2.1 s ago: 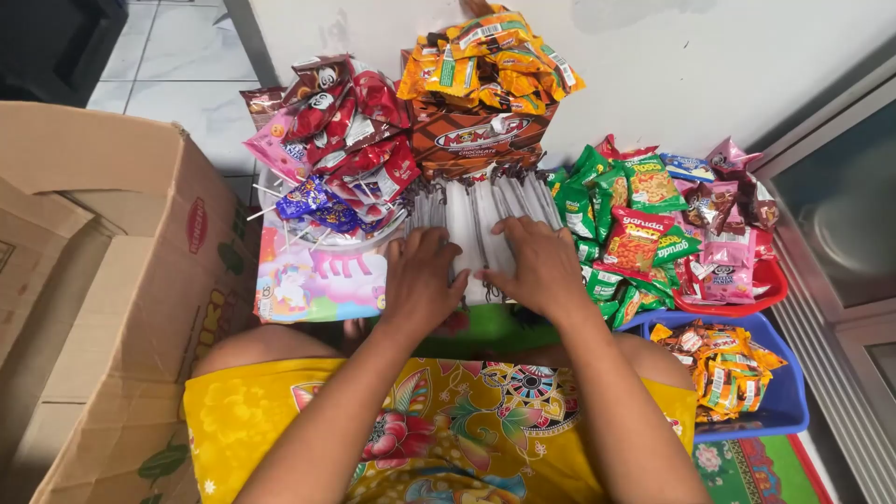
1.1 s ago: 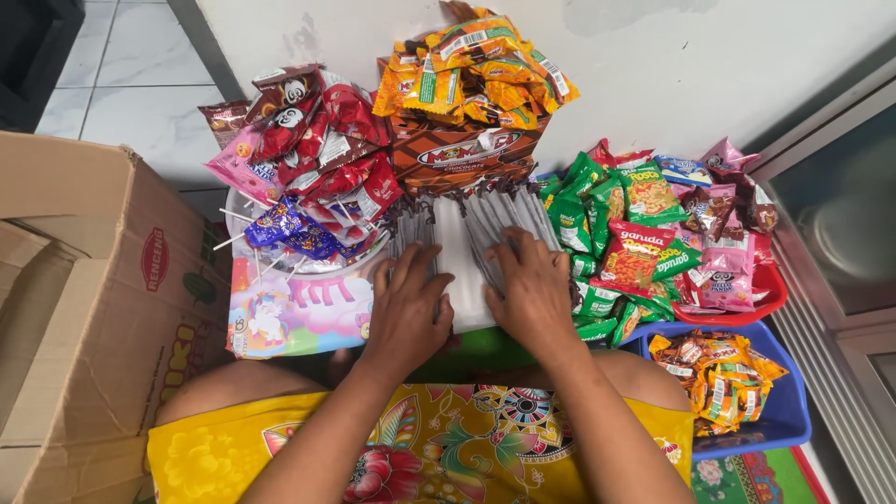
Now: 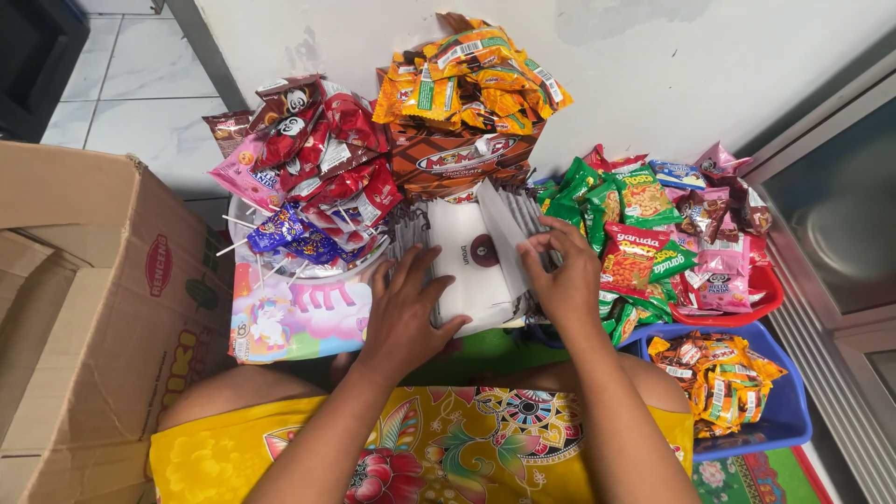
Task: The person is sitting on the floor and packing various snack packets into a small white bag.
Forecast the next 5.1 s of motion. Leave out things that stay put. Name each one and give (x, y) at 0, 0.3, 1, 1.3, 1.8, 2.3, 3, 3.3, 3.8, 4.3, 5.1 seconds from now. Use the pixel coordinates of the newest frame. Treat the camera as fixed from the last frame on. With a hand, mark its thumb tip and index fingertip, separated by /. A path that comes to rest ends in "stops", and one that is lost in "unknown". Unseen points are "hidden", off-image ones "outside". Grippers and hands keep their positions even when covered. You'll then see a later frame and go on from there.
frosted drawstring bag with bear print: (473, 255) (467, 262) (471, 259) (481, 256) (482, 250) (477, 256) (440, 276) (439, 275) (459, 291) (437, 275) (427, 313)
left hand: (466, 316)/(451, 282) (461, 320)/(454, 261) (429, 319)/(451, 259) (427, 320)/(443, 278) (436, 318)/(481, 272) (442, 290)/(447, 289) (451, 306)/(447, 310) (453, 299)/(445, 299) (428, 297)/(346, 241) (350, 265)/(352, 237) (437, 282)/(456, 252)
right hand: (522, 247)/(530, 247) (499, 268)/(498, 256) (493, 301)/(492, 269) (525, 277)/(517, 227) (462, 330)/(495, 262) (512, 270)/(499, 247) (492, 270)/(498, 245) (482, 356)/(470, 273) (544, 254)/(544, 237) (523, 267)/(527, 225) (492, 298)/(478, 288)

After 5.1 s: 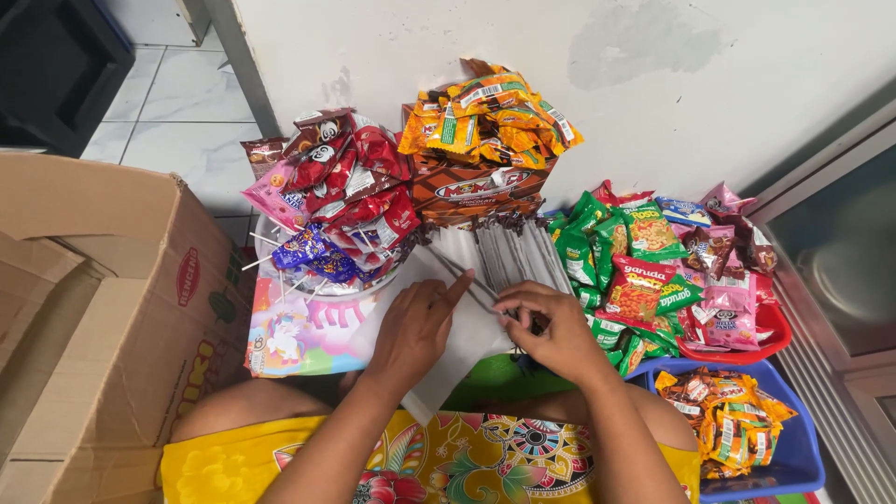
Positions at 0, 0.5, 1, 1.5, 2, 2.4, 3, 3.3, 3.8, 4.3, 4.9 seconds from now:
frosted drawstring bag with bear print: (441, 333) (444, 330) (459, 321) (464, 317) (457, 317) (456, 319) (451, 317) (443, 308) (474, 270) (470, 272) (461, 276)
red Garuda Rosta snack packet: (637, 290) (637, 290) (637, 290) (641, 290) (648, 265) (524, 261) (496, 281) (491, 281) (509, 268) (481, 289) (460, 296)
left hand: (451, 303)/(471, 275) (444, 298)/(460, 285) (469, 306)/(466, 283) (470, 308)/(467, 282) (460, 295)/(464, 279) (459, 291)/(465, 285) (469, 284)/(474, 278) (469, 276)/(472, 267) (483, 330)/(474, 261) (477, 327)/(469, 261) (369, 245)/(349, 210)
right hand: (504, 321)/(491, 311) (486, 313)/(478, 313) (503, 293)/(494, 286) (646, 277)/(692, 242) (654, 265)/(692, 230) (535, 265)/(567, 234) (489, 288)/(490, 259) (464, 309)/(473, 263) (526, 272)/(535, 264) (530, 276)/(514, 275) (515, 283)/(553, 245)

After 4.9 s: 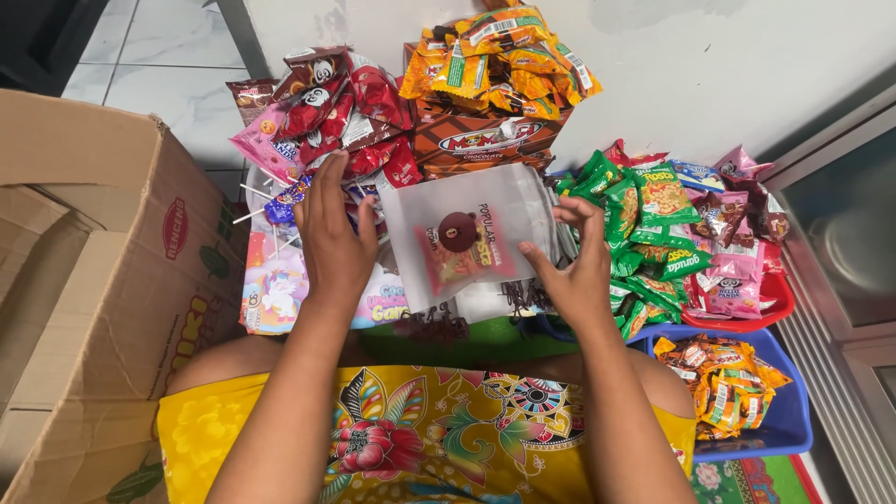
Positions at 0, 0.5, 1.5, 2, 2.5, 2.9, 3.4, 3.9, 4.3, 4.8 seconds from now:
red Hello Panda packet: (311, 109) (421, 139) (625, 195) (567, 210) (517, 217) (507, 208) (493, 225) (496, 228) (485, 230) (497, 233)
left hand: (369, 200)/(347, 161) (358, 186)/(361, 184) (491, 280)/(469, 212) (490, 290)/(476, 222) (491, 294)/(482, 226) (491, 296)/(487, 227) (484, 287)/(480, 223) (472, 274)/(484, 227) (475, 281)/(473, 218) (475, 292)/(459, 208)
right hand: (523, 243)/(565, 204) (537, 234)/(575, 198) (623, 216)/(672, 201) (573, 220)/(584, 193) (522, 238)/(541, 196) (529, 235)/(539, 203) (511, 242)/(522, 220) (507, 245)/(525, 225) (501, 264)/(514, 225) (507, 272)/(509, 243)

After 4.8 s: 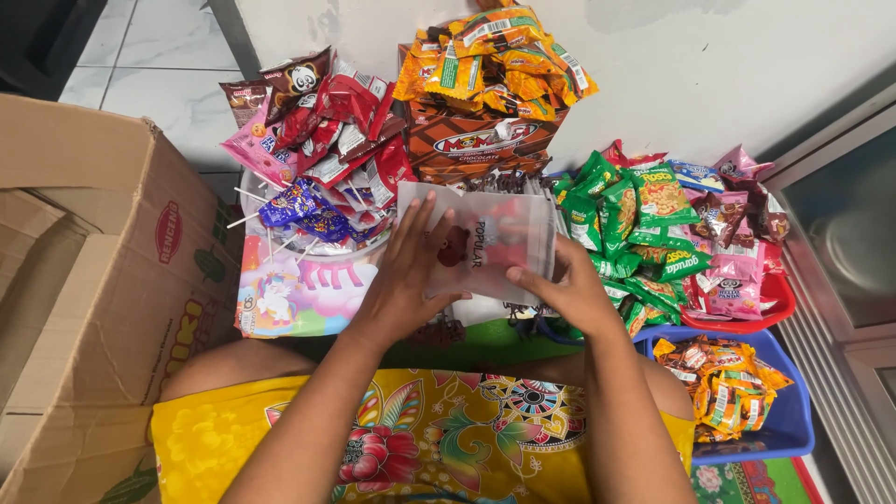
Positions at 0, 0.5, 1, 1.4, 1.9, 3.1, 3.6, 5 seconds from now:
red Hello Panda packet: (493, 232) (480, 228) (471, 229) (465, 223) (459, 214) (464, 214) (464, 214) (469, 229)
blue-wrapped lollipop: hidden hidden hidden hidden hidden (448, 256) (488, 255) (501, 267)
blue-wrapped lollipop: hidden hidden hidden hidden (305, 203) (418, 233) (340, 200) (300, 204)
left hand: (470, 292)/(453, 208) (478, 294)/(471, 223) (476, 291)/(486, 248) (484, 304)/(483, 236) (297, 227)/(289, 186) (431, 237)/(429, 224) (342, 198)/(340, 190) (480, 297)/(465, 218)
right hand: (501, 272)/(503, 243) (506, 259)/(506, 229) (493, 266)/(505, 222) (499, 257)/(526, 202) (516, 238)/(554, 203) (452, 255)/(456, 232) (493, 248)/(498, 232) (557, 231)/(512, 231)

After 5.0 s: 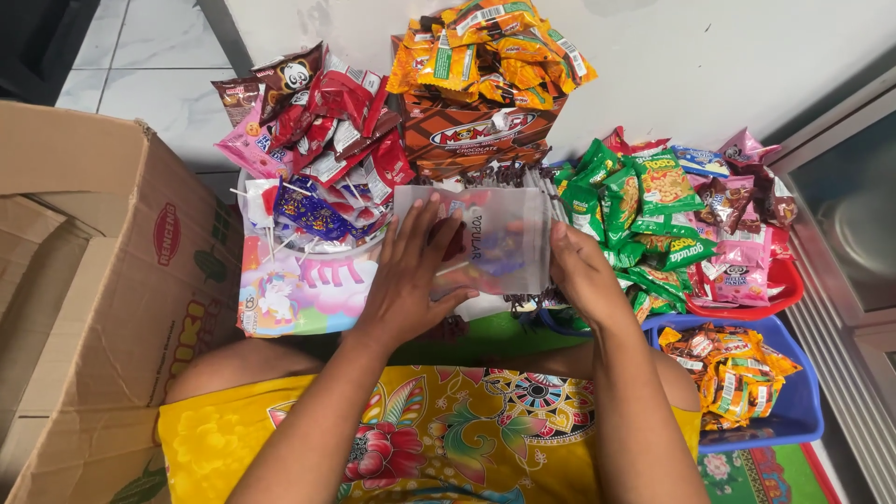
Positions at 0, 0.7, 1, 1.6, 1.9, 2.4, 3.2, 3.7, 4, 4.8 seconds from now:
frosted drawstring bag with bear print: (473, 241) (458, 233) (453, 234) (452, 234) (451, 234) (456, 232) (481, 207) (470, 246) (462, 249) (448, 244)
red Hello Panda packet: (465, 224) (444, 215) (438, 212) (437, 212) (437, 213) (440, 213) (448, 203) hidden hidden hidden
blue-wrapped lollipop: (498, 260) (456, 270) (454, 268) (452, 268) (451, 268) (454, 268) (456, 265) hidden hidden hidden
orange snack packet: (491, 18) (491, 18) (486, 18) (495, 18) outside (556, 227) (482, 162) (491, 223) (493, 227) (429, 198)
left hand: (478, 292)/(460, 212) (470, 281)/(444, 209) (467, 276)/(433, 214) (466, 275)/(429, 213) (465, 276)/(431, 215) (471, 273)/(434, 211) (483, 276)/(427, 195) (455, 202)/(451, 167) (402, 184)/(415, 178) (425, 237)/(404, 204)
right hand: (553, 222)/(508, 224) (528, 166)/(553, 129) (498, 52)/outside (506, 25)/outside outside (584, 226)/(581, 210) (540, 210)/(542, 208) (517, 227)/(513, 235) (554, 213)/(545, 216) (536, 220)/(546, 187)

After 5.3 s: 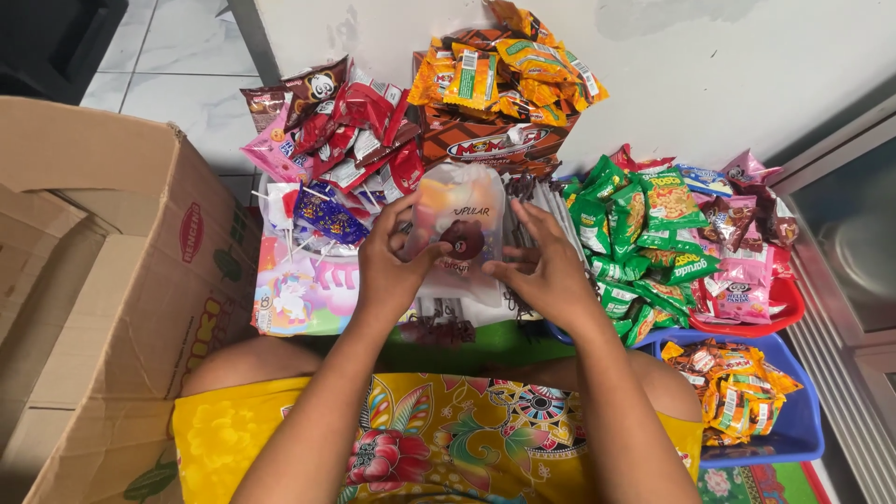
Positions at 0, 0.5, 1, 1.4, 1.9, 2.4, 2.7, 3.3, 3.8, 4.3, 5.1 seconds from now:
frosted drawstring bag with bear print: (459, 235) (437, 229) (159, 277) outside (86, 272) (102, 313) (102, 313) hidden hidden hidden hidden
orange snack packet: (437, 196) (407, 190) (185, 214) outside hidden hidden hidden hidden hidden hidden hidden
left hand: (446, 244)/(416, 194) (422, 263)/(364, 187) (184, 333)/(53, 281) outside (91, 284)/(31, 242) (214, 224)/(178, 142) (434, 246)/(444, 218) (452, 264)/(472, 256) (455, 272)/(472, 271) (446, 272)/(459, 280) (434, 261)/(448, 265)
right hand: (483, 269)/(516, 201) (450, 283)/(474, 202) (237, 307)/(242, 226) (25, 304)/(3, 248) (117, 273)/(115, 253) (316, 254)/(304, 235) (487, 244)/(484, 222) (521, 266)/(498, 259) (506, 281)/(492, 234) (493, 286)/(500, 262) (483, 289)/(499, 253)

